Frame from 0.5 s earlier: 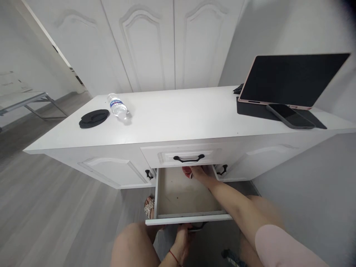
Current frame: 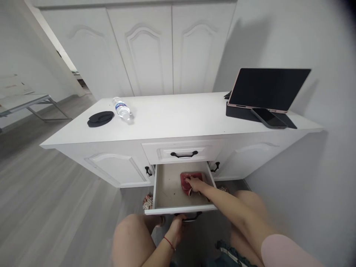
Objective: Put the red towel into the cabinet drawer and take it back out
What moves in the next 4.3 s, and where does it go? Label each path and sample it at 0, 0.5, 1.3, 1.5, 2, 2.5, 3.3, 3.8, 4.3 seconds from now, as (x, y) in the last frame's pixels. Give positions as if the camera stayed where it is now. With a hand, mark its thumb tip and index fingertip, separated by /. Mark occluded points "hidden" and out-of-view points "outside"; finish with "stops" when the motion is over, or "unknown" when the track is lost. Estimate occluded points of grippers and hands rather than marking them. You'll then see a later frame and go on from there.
red towel with white trim: (189, 181) (183, 193) (204, 183) (185, 184) (187, 188) (188, 192) (203, 189) (187, 190) (168, 192)
white drawer with black handle: (185, 211) (186, 210) (184, 190) (184, 189) (185, 187) stops
left hand: (186, 217)/(186, 213) (184, 216)/(180, 212) (183, 196)/(179, 199) (179, 196)/(180, 196) (172, 197)/(178, 190) (176, 198)/(179, 193) (178, 197)/(179, 192) (175, 197)/(177, 194) (156, 203)/(157, 202)
right hand: (195, 190)/(186, 181) (191, 198)/(186, 197) (202, 195)/(203, 179) (188, 198)/(186, 180) unknown

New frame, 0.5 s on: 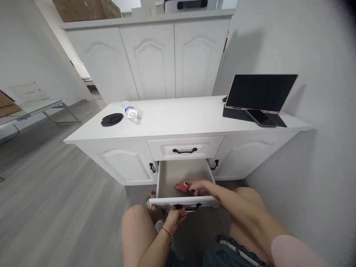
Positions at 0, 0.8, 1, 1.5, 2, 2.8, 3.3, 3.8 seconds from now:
red towel with white trim: (184, 187) (203, 178) (186, 178) (187, 182) (188, 186) (203, 185) (188, 185) (171, 186)
white drawer with black handle: (186, 203) (185, 185) (185, 184) (186, 182) stops
left hand: (185, 208)/(181, 205) (184, 190)/(180, 192) (180, 190)/(181, 190) (174, 190)/(180, 184) (178, 191)/(180, 187) (179, 190)/(181, 186) (176, 190)/(178, 187) (159, 195)/(160, 195)
right hand: (191, 192)/(187, 191) (201, 189)/(202, 175) (188, 191)/(187, 175) unknown

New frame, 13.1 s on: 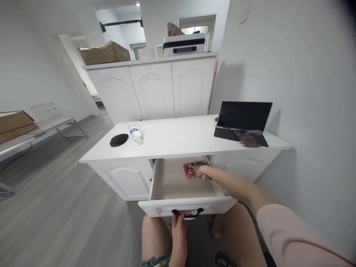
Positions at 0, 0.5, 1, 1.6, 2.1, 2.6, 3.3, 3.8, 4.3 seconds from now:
red towel with white trim: (192, 170) (193, 189) (177, 193) (149, 188) (158, 186) (180, 181) (214, 178) (179, 178) (162, 190)
white drawer with black handle: (187, 208) (187, 208) (188, 208) (184, 188) hidden hidden (184, 182) (185, 183) hidden
left hand: (183, 213)/(180, 214) (185, 212)/(181, 214) (186, 210)/(182, 207) (181, 194)/(180, 195) unknown
right hand: (198, 176)/(191, 169) (203, 195)/(194, 187) (185, 210)/(184, 205) (158, 196)/(151, 191) (165, 193)/(157, 192) (185, 188)/(177, 186) (215, 190)/(207, 182) (179, 193)/(171, 183) (165, 204)/(155, 198)

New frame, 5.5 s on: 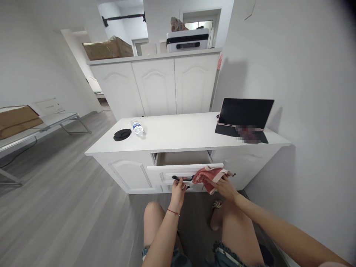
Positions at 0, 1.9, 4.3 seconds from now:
white drawer with black handle: (186, 188) (186, 188) (184, 197)
white drawer with black handle: (185, 175) (183, 160) (184, 160)
left hand: (183, 177)/(180, 182) (183, 159)/(179, 163) (183, 201)/(181, 197)

